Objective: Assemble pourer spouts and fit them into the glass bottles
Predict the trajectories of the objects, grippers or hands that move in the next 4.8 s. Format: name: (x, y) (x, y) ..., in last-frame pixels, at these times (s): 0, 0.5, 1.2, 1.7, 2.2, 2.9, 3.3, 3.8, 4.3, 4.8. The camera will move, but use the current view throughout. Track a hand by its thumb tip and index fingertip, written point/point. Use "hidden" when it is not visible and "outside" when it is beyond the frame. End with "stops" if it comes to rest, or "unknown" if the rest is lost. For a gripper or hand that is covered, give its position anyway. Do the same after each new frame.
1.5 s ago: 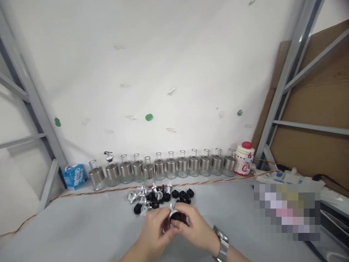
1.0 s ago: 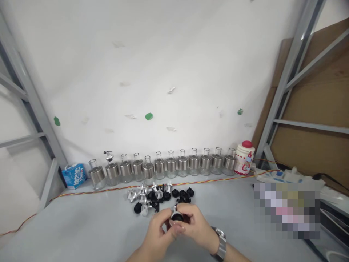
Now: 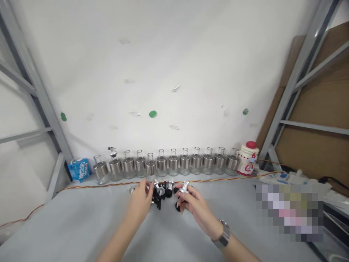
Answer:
black pourer stopper base: (183, 210) (186, 205) (185, 207) (184, 209) (184, 209) (184, 210) (183, 210) (179, 215) stops
silver pourer spout: (184, 189) (186, 199) (184, 202) (183, 204) (183, 204) (182, 205) (181, 206) (175, 211) stops
left hand: (152, 184)/(150, 189) (153, 207)/(162, 204) (156, 200)/(160, 201) (153, 204)/(159, 203) (154, 203)/(158, 205) (151, 203)/(155, 204) (154, 199)/(157, 199) (162, 195)/(162, 194) (163, 191)/(164, 187) (168, 192)/(169, 190)
right hand: (179, 193)/(176, 188) (182, 189)/(179, 193) (180, 191)/(178, 197) (179, 192)/(177, 198) (179, 193)/(177, 200) (178, 195)/(176, 200) (177, 198)/(176, 201) (172, 220)/(169, 213) (171, 224)/(165, 214) (169, 217)/(167, 214)

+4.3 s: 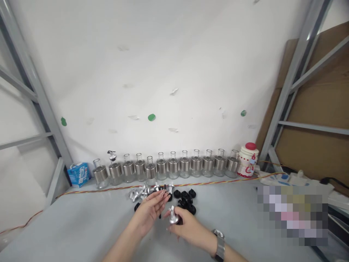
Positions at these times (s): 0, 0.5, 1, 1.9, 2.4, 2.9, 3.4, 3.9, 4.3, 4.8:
black pourer stopper base: (179, 221) (180, 221) (180, 221) (181, 220) (181, 217) (182, 219) (184, 212) stops
silver pourer spout: (173, 217) (175, 216) (175, 215) (176, 215) (176, 214) (177, 215) (180, 208) stops
left hand: (163, 194)/(164, 191) (168, 196)/(169, 194) (173, 202)/(175, 197) (172, 200)/(175, 200) (171, 201)/(174, 201) (176, 213)/(176, 203) (164, 191)/(165, 181) (148, 182)/(160, 182) (160, 190)/(161, 189) (150, 182)/(160, 183)
right hand: (171, 229)/(165, 218) (169, 222)/(167, 218) (170, 222)/(166, 216) (171, 223)/(167, 216) (171, 224)/(167, 213) (171, 227)/(168, 207) (173, 218)/(172, 208) (174, 217)/(174, 207) (173, 219)/(172, 209) (173, 220)/(172, 211)

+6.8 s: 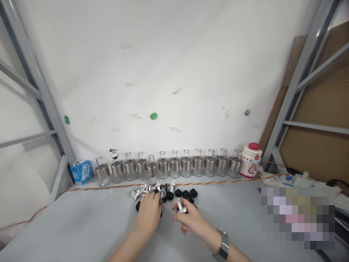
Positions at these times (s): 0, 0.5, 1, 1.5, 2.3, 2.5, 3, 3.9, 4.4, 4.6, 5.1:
black pourer stopper base: (186, 211) (184, 211) (184, 218) (185, 209) (180, 214) (182, 212) (174, 207) hidden hidden hidden hidden
silver pourer spout: (182, 207) (179, 207) (181, 211) (180, 205) (177, 209) (178, 210) (172, 202) (169, 205) (169, 200) (172, 208) hidden
black pourer flip lever: (161, 211) (165, 202) (169, 203) (173, 204) (175, 201) (175, 202) (176, 202) (177, 201) (182, 193) (177, 200) (175, 208)
left hand: (160, 204)/(161, 203) (166, 193)/(163, 195) (168, 195)/(168, 192) (175, 199)/(177, 196) (179, 203)/(181, 195) (179, 206)/(181, 195) (172, 198)/(175, 191) (176, 200)/(171, 208) (173, 197)/(175, 203) (178, 208)/(178, 209) (177, 211)/(179, 212)
right hand: (176, 217)/(175, 208) (170, 213)/(177, 210) (174, 206)/(172, 209) (173, 210)/(175, 211) (179, 200)/(173, 202) (179, 199)/(175, 202) (188, 190)/(186, 190) (178, 195)/(180, 202) (185, 190)/(186, 200) (182, 196)/(184, 204) (180, 203)/(181, 211)

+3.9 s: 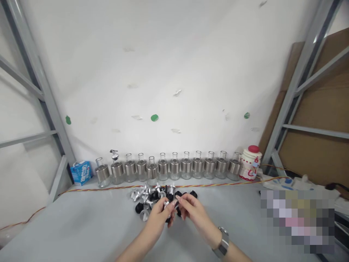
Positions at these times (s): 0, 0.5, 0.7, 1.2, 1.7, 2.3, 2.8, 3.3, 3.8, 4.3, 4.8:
black pourer stopper base: hidden hidden hidden hidden hidden hidden hidden (172, 225) (167, 220) stops
silver pourer spout: (168, 207) (168, 202) (172, 209) hidden hidden hidden hidden (175, 218) (170, 213) (158, 212) (170, 215)
black pourer flip lever: (177, 203) (182, 195) (177, 202) (175, 210) (176, 211) (176, 211) (177, 208) (178, 207) (174, 203) hidden hidden
left hand: (176, 201)/(171, 209) (173, 199)/(175, 205) (178, 210)/(178, 211) (177, 213)/(179, 214) (178, 213)/(179, 214) (177, 214)/(179, 218) (178, 212)/(179, 220) (177, 205)/(177, 214) (170, 198)/(174, 210) (166, 197)/(160, 210) (169, 196)/(177, 206)
right hand: (178, 197)/(180, 204) (185, 192)/(186, 202) (183, 197)/(184, 206) (180, 204)/(181, 213) (182, 203)/(184, 212) (180, 204)/(183, 213) (181, 202)/(182, 201) (181, 202)/(184, 207) (180, 209)/(174, 201) (185, 208)/(178, 189) (175, 208)/(171, 207)

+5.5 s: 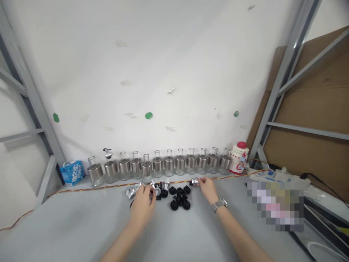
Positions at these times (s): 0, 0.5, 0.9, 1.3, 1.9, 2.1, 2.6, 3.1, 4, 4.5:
black pourer stopper base: (187, 190) (187, 188) (181, 183) (174, 189) (170, 193) (167, 197) (167, 195) (165, 194) (158, 193) (161, 194)
silver pourer spout: (157, 191) (157, 191) (156, 190) (155, 188) (159, 196) (163, 197) (165, 194) (163, 191) (157, 190) (160, 190)
left hand: (153, 192)/(155, 191) (148, 191)/(150, 186) (156, 197)/(160, 189) (155, 192)/(157, 183) (161, 191)/(162, 190) (163, 192)/(164, 191) (169, 199)/(168, 189) (168, 199)/(167, 187) (165, 194)/(164, 190) (166, 196)/(166, 189)
right hand: (198, 178)/(197, 181) (188, 190)/(185, 186) (183, 182)/(183, 181) (180, 186)/(177, 186) (173, 194)/(173, 191) (170, 204)/(168, 199) (174, 202)/(170, 197) (174, 205)/(169, 196) (173, 205)/(170, 196) (172, 208)/(169, 199)

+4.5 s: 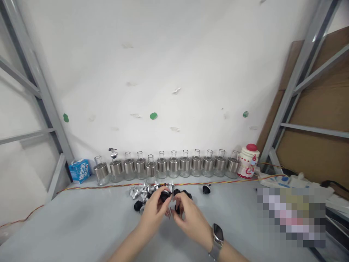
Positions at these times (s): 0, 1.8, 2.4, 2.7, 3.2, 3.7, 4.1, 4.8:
black pourer stopper base: (165, 196) (177, 212) (172, 214) (171, 211) (168, 217) (171, 214) (171, 213) (172, 202)
silver pourer spout: (164, 192) (171, 214) (170, 215) (168, 212) (164, 219) (167, 215) (168, 213) (169, 204)
left hand: (171, 199)/(170, 191) (173, 200)/(172, 219) (166, 205)/(167, 213) (167, 197)/(172, 206) (174, 206)/(168, 220) (165, 200)/(170, 207) (167, 199)/(170, 206) (169, 197)/(171, 206)
right hand: (177, 211)/(173, 201) (176, 220)/(175, 219) (172, 201)/(172, 219) (172, 203)/(171, 218) (174, 216)/(172, 222) (172, 215)/(171, 224) (170, 202)/(170, 220) (172, 209)/(173, 206)

